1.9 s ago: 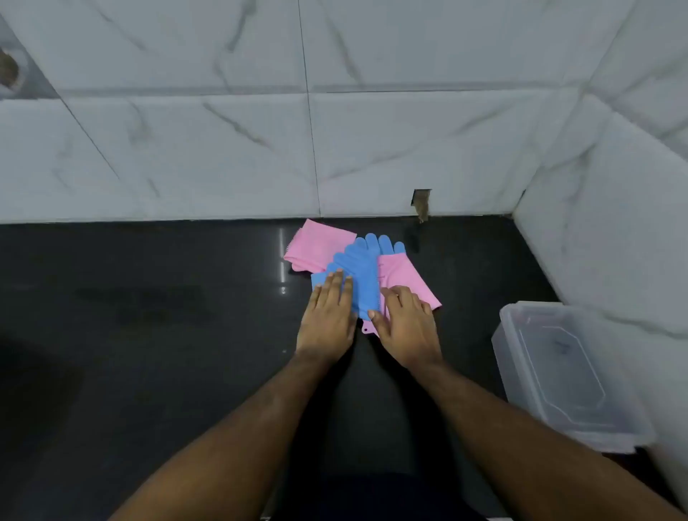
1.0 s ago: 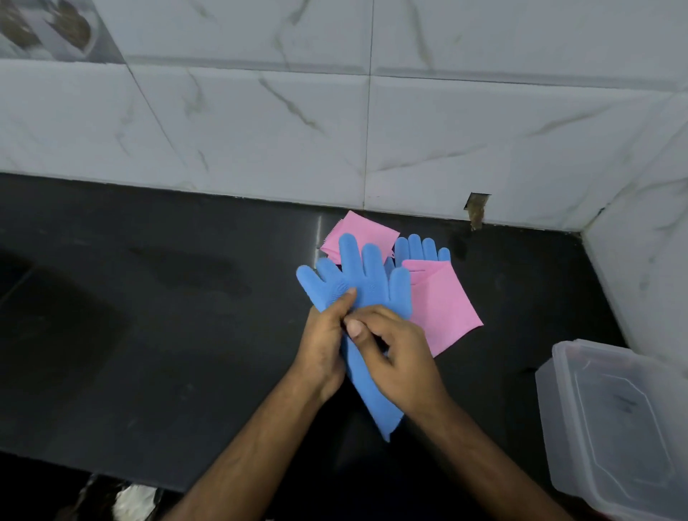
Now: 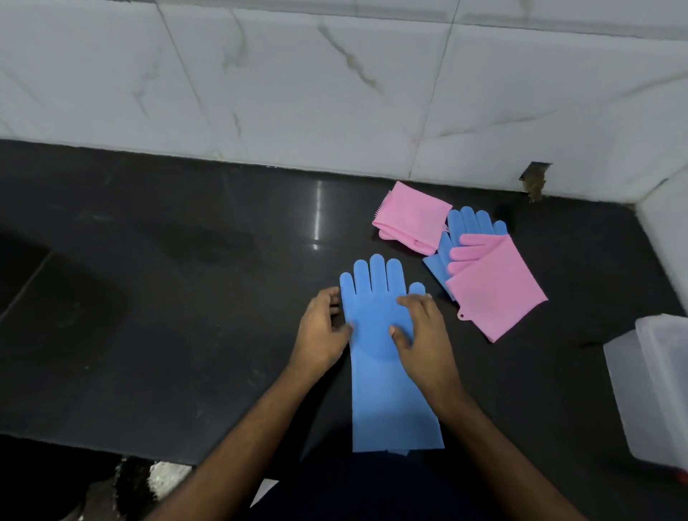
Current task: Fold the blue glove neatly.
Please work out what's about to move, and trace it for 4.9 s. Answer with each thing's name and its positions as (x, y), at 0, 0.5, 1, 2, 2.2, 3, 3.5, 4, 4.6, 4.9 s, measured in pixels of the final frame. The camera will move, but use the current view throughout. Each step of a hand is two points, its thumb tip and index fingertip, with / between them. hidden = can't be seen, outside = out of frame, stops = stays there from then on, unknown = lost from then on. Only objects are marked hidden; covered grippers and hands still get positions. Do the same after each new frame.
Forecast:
blue rubber glove: (385, 360) (396, 364) (399, 408) stops
blue rubber glove: (460, 234) (460, 234) (460, 234) (426, 249) (439, 276) (396, 330) (396, 326) (397, 300) (384, 319) (378, 324)
left hand: (349, 324)/(342, 291) (414, 301)/(410, 277) (434, 298)/(423, 279) (457, 270)/(448, 280) (437, 230)/(436, 267) (378, 338)/(362, 386) (406, 328)/(386, 309) (409, 303)/(399, 272) (366, 305)/(376, 299) (357, 310)/(371, 301)
right hand: (393, 328)/(397, 301) (423, 314)/(426, 297) (456, 293)/(459, 269) (502, 224)/(498, 219) (514, 219)/(514, 230) (426, 341)/(425, 368) (414, 345)/(450, 307) (427, 297)/(439, 292) (426, 296)/(432, 307) (419, 298)/(424, 294)

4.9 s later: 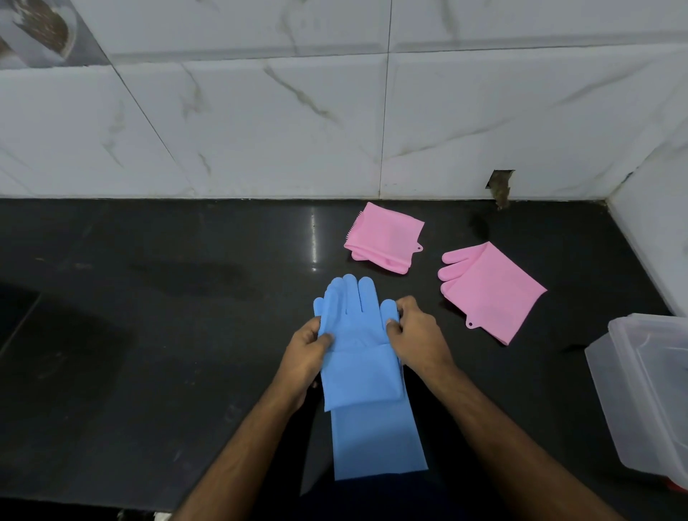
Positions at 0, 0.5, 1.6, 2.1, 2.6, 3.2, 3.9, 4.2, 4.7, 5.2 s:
blue rubber glove: (376, 435) (376, 435) (367, 392) (514, 190) (620, 151) (417, 316) (430, 330) (416, 312) (409, 296) (420, 305)
blue rubber glove: (359, 346) (358, 347) (373, 291) (436, 159) (461, 160) (418, 224) (423, 312) (412, 298) (403, 284) (409, 298)
left hand: (331, 335)/(343, 325) (324, 308)/(309, 288) (356, 253)/(358, 243) (439, 36)/(437, 37) outside (483, 78)/(461, 100) (357, 278)/(398, 320) (390, 299)/(372, 258) (390, 270)/(393, 249) (406, 270)/(410, 246)
right hand: (393, 319)/(398, 314) (384, 312)/(391, 298) (396, 244)/(409, 221) (531, 8)/(551, 18) outside (555, 167)/(444, 169) (443, 273)/(435, 273) (425, 282)/(417, 272) (435, 267)/(456, 235) (444, 311)/(448, 293)

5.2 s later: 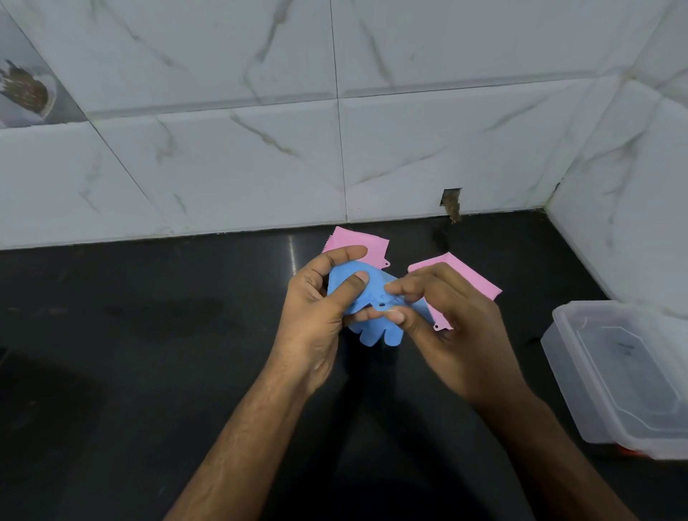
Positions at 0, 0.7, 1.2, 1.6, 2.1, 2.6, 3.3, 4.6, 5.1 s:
blue rubber glove: (371, 301) (395, 320) (406, 333) (400, 340) (412, 335) (412, 338) (411, 332) (398, 338) (394, 309)
blue rubber glove: (371, 303) (395, 320) (406, 333) (400, 340) (412, 335) (412, 338) (411, 332) (398, 338) (394, 309)
left hand: (362, 277)/(364, 256) (403, 292)/(360, 238) (411, 291)/(399, 268) (397, 293)/(399, 291) (409, 277)/(409, 277) (408, 277)/(406, 281) (405, 262)/(383, 256) (404, 272)/(406, 267) (380, 233)/(387, 237)
right hand: (393, 305)/(397, 291) (415, 271)/(411, 265) (425, 272)/(412, 270) (421, 284)/(409, 277) (422, 280)/(407, 274) (428, 281)/(411, 275) (433, 271)/(409, 265) (420, 275)/(411, 270) (444, 255)/(433, 234)

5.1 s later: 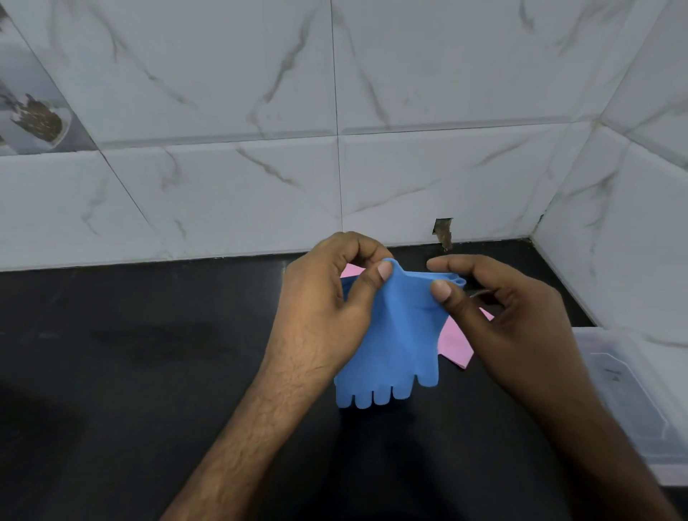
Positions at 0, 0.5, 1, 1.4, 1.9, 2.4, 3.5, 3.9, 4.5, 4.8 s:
blue rubber glove: (396, 335) (387, 336) (383, 334) (390, 345) (399, 341) (406, 322) (389, 303) (372, 315) (304, 296) (272, 255)
blue rubber glove: (396, 335) (387, 336) (383, 334) (390, 345) (399, 341) (406, 322) (389, 303) (372, 315) (304, 296) (272, 255)
left hand: (382, 263)/(389, 267) (377, 262)/(386, 270) (372, 261)/(382, 267) (378, 267)/(385, 276) (378, 266)/(381, 280) (363, 244)/(368, 254) (337, 244)/(331, 242) (319, 254)/(311, 258) (226, 214)/(244, 220) (194, 207)/(213, 212)
right hand: (442, 285)/(431, 265) (443, 289)/(438, 261) (445, 290)/(440, 257) (443, 293)/(440, 250) (455, 284)/(444, 266) (445, 257)/(441, 259) (438, 214)/(434, 218) (421, 227)/(415, 232) (342, 211)/(338, 217) (314, 195)/(311, 197)

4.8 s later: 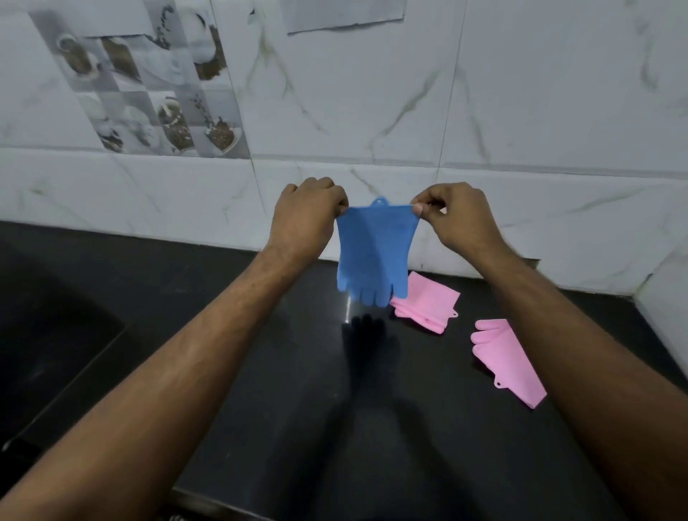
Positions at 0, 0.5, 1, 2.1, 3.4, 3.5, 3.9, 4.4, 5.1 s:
blue rubber glove: (374, 250) (375, 398) (383, 428) (413, 462) (424, 463) (423, 466) (425, 456) (420, 458) (407, 457)
blue rubber glove: (374, 250) (373, 385) (382, 411) (405, 446) (422, 441) (422, 444) (425, 456) (420, 458) (407, 457)
left hand: (326, 202)/(337, 209) (338, 425)/(341, 427) (333, 451)/(343, 450) (395, 462)/(395, 471) (377, 446)/(390, 441) (386, 443)/(391, 442) (393, 430)/(383, 451) (389, 423)/(379, 447) (407, 419)/(381, 418)
right hand: (419, 207)/(415, 209) (421, 431)/(414, 425) (425, 460)/(420, 462) (445, 415)/(440, 428) (462, 459)/(456, 462) (462, 462)/(454, 458) (464, 453)/(472, 484) (453, 451)/(464, 421) (419, 455)/(419, 415)

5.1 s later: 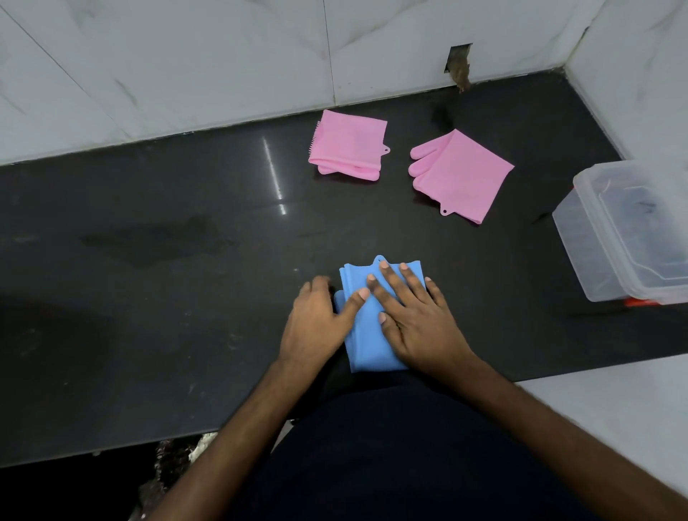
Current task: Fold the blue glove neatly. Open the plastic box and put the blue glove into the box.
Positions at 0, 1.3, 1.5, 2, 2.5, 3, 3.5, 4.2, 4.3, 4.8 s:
blue rubber glove: (373, 317) (390, 305) (371, 285) (347, 284) (328, 277) stops
blue rubber glove: (373, 317) (390, 305) (371, 285) (347, 284) (328, 277) stops
clear plastic box with lid: (626, 231) (626, 231) (626, 231) (626, 231) (626, 231) (626, 231) (613, 239) (517, 230) (491, 227) (437, 232)
left hand: (363, 288)/(337, 295) (380, 288)/(377, 278) (354, 261)/(350, 258) (327, 268)/(281, 248) (436, 253)/(411, 207) (630, 267)/(630, 224) (669, 204)/(634, 169) (518, 208)/(471, 200) (487, 205)/(448, 199) (414, 224)/(393, 217)
right hand: (384, 313)/(374, 277) (410, 292)/(412, 293) (397, 263)/(397, 263) (371, 264)/(375, 244) (450, 266)/(464, 226) (623, 313)/outside (657, 305)/outside (616, 220)/(624, 208) (591, 214)/(594, 206) (515, 198)/(511, 197)

